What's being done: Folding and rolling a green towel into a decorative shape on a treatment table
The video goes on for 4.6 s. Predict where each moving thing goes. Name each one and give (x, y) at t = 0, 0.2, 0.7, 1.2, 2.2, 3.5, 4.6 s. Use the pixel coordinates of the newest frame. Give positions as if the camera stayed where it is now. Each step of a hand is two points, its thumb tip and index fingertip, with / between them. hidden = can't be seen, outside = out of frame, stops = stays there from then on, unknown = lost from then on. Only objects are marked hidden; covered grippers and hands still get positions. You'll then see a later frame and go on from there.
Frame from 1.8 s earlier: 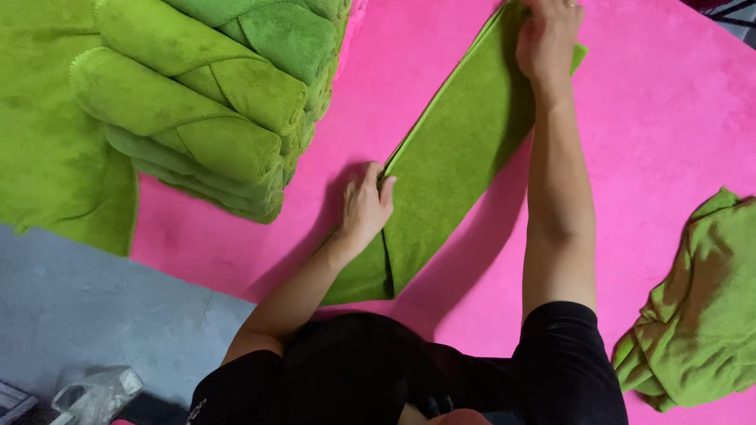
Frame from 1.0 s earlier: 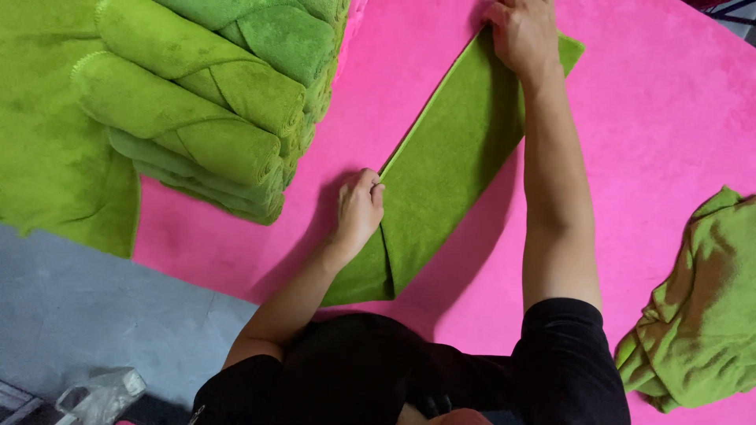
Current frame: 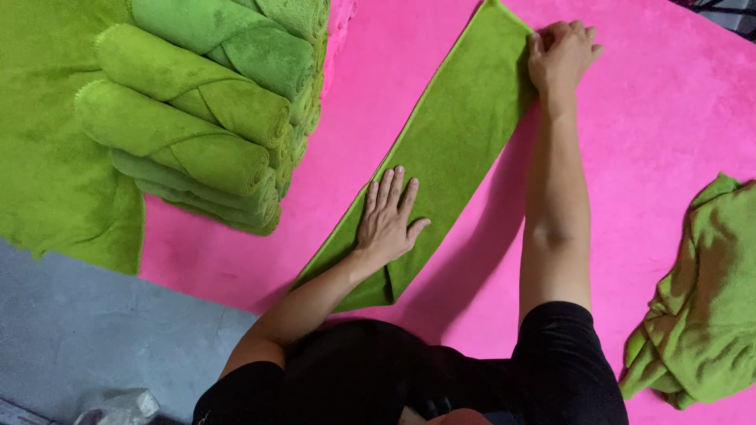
green towel: (439, 153) (440, 153) (442, 153) (441, 157) (439, 170) (440, 172) (434, 191)
left hand: (429, 220)/(414, 177) (429, 220)/(414, 177) (432, 221)/(418, 176) (435, 223)/(420, 176) (417, 233)/(396, 196) (385, 209)/(369, 194) (416, 280)/(400, 283)
right hand: (531, 33)/(540, 32) (536, 37)/(540, 35) (546, 39)/(546, 38) (462, 39)/(502, 4) (395, 198)/(398, 159) (397, 213)/(386, 192) (389, 228)/(374, 199)

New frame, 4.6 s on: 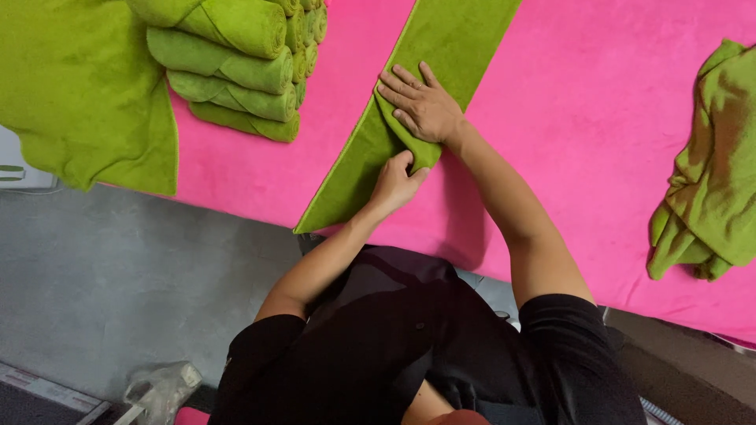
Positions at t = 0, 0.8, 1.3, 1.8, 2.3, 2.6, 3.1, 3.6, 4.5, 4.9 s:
green towel: (432, 68) (432, 73) (424, 85) (423, 84) (426, 85) (425, 85) (422, 89) (437, 69) (435, 51) (425, 78)
left hand: (426, 170)/(410, 173) (415, 204)/(417, 190) (383, 179)/(377, 141) (405, 188)/(390, 138) (414, 197)/(387, 142) (407, 200)/(386, 156) (383, 210)/(387, 196) (427, 134)/(404, 81) (443, 141)/(399, 85) (375, 209)/(339, 173)
right hand: (394, 112)/(376, 86) (391, 114)/(375, 85) (391, 190)/(378, 154) (416, 117)/(400, 102) (387, 126)/(373, 93) (385, 128)/(371, 93) (386, 219)/(378, 184) (426, 132)/(425, 105) outside outside

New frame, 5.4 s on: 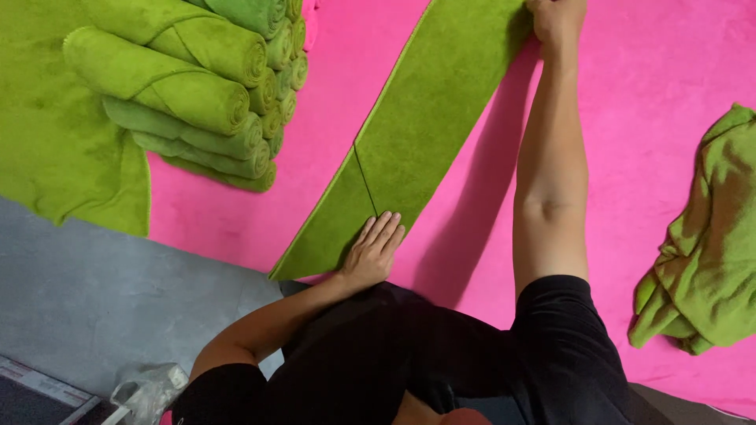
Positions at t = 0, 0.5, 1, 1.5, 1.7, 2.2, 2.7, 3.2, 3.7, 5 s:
green towel: (425, 124) (430, 120) (466, 176) (487, 313) (508, 232) (518, 185) (516, 191) (506, 195) (504, 188) (508, 185)
left hand: (392, 248)/(404, 227) (393, 253)/(405, 234) (381, 284)/(400, 266) (381, 259)/(399, 257) (407, 155)/(415, 161) (367, 162)/(364, 133) (358, 177)/(352, 168) (319, 179)/(329, 154) (474, 232)/(482, 219) (504, 211)/(517, 159)
right hand: (537, 2)/outside (553, 17)/outside (608, 114)/(614, 97) (694, 323)/(698, 321) (704, 229)/(712, 229) (653, 210)/(658, 222) (662, 248)/(682, 249) (668, 261)/(687, 257) (678, 257)/(691, 256) (646, 172)/(642, 171)

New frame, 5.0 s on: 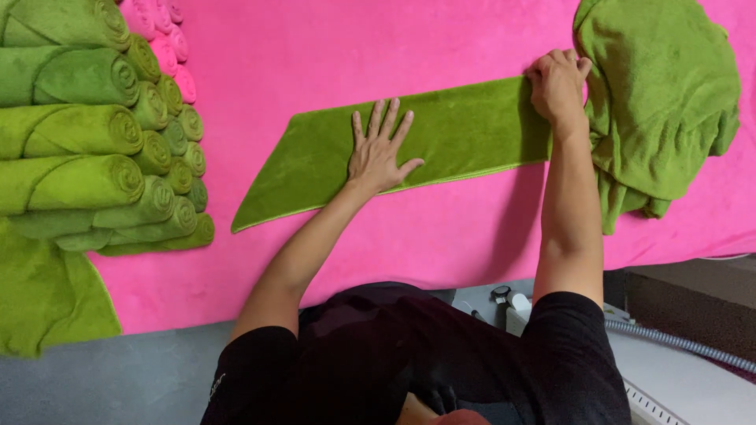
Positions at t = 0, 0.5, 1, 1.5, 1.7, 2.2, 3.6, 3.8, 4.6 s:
green towel: (419, 137) (423, 135) (420, 140) (428, 140) (433, 142) (427, 140) (413, 140) (380, 144) (379, 143)
left hand: (423, 160)/(410, 110) (429, 169)/(410, 108) (404, 141)/(388, 102) (340, 152)/(298, 123) (321, 187)/(276, 159) (379, 176)/(359, 144) (510, 136)/(511, 98) (442, 108)/(445, 109) (424, 134)/(418, 90)
right hand: (530, 71)/(527, 72) (438, 127)/(456, 92) (504, 89)/(523, 76) (357, 153)/(361, 114) (360, 153)/(366, 113) (509, 105)/(531, 75) (554, 86)/(551, 72) (448, 126)/(446, 104) (468, 118)/(476, 85)

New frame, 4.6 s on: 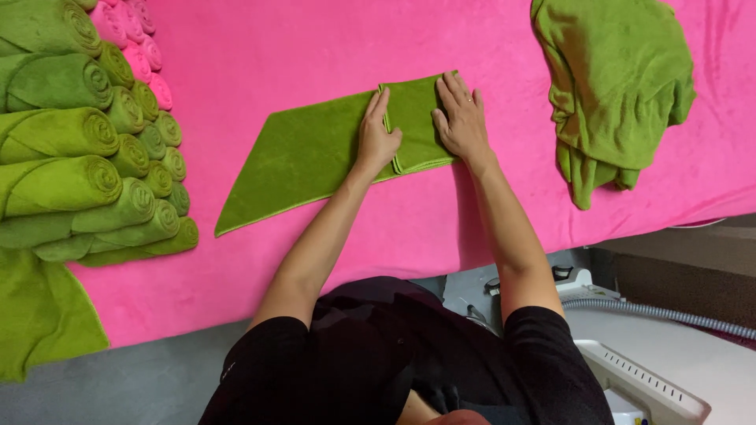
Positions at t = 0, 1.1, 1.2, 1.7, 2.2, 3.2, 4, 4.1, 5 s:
green towel: (352, 142) (352, 144) (349, 144) (353, 140) (352, 144) (357, 139) (350, 140) (352, 139) (382, 148)
left hand: (395, 130)/(385, 88) (379, 147)/(403, 132) (383, 152)/(403, 142) (401, 171)/(403, 174) (424, 143)/(401, 90) (282, 125)/(276, 117) (267, 117)/(262, 118) (266, 110)/(262, 112) (254, 96)/(257, 94)
right hand: (434, 110)/(438, 79) (419, 113)/(426, 79) (418, 113)/(426, 79) (418, 114)/(425, 80) (416, 111)/(434, 75) (451, 104)/(470, 97) (450, 131)/(448, 90) (452, 135)/(454, 93) (449, 233)/(482, 204)

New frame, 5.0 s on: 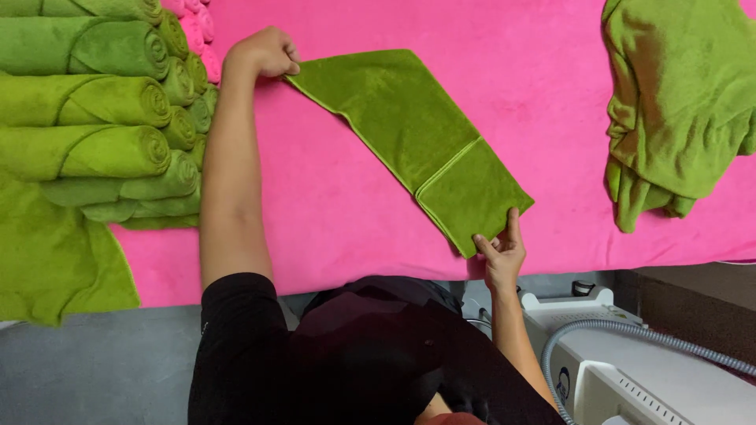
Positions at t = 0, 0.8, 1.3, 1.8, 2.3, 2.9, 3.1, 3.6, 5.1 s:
green towel: (419, 139) (410, 135) (411, 138) (416, 138) (417, 140) (416, 140) (414, 136) (410, 133) (406, 126)
left hand: (296, 72)/(299, 70) (461, 146)/(461, 103) (329, 67)/(296, 31) (466, 237)/(463, 194) (485, 258)/(480, 246) (481, 243)/(480, 238) (479, 246)/(477, 244) (473, 241)/(470, 239) (457, 228)/(464, 210)
right hand: (476, 236)/(515, 210) (459, 185)/(475, 158) (432, 194)/(468, 149) (465, 183)/(473, 150) (525, 214)/(526, 191) (492, 229)/(487, 225) (519, 213)/(510, 213) (521, 206)/(512, 202) (514, 196)/(500, 194)

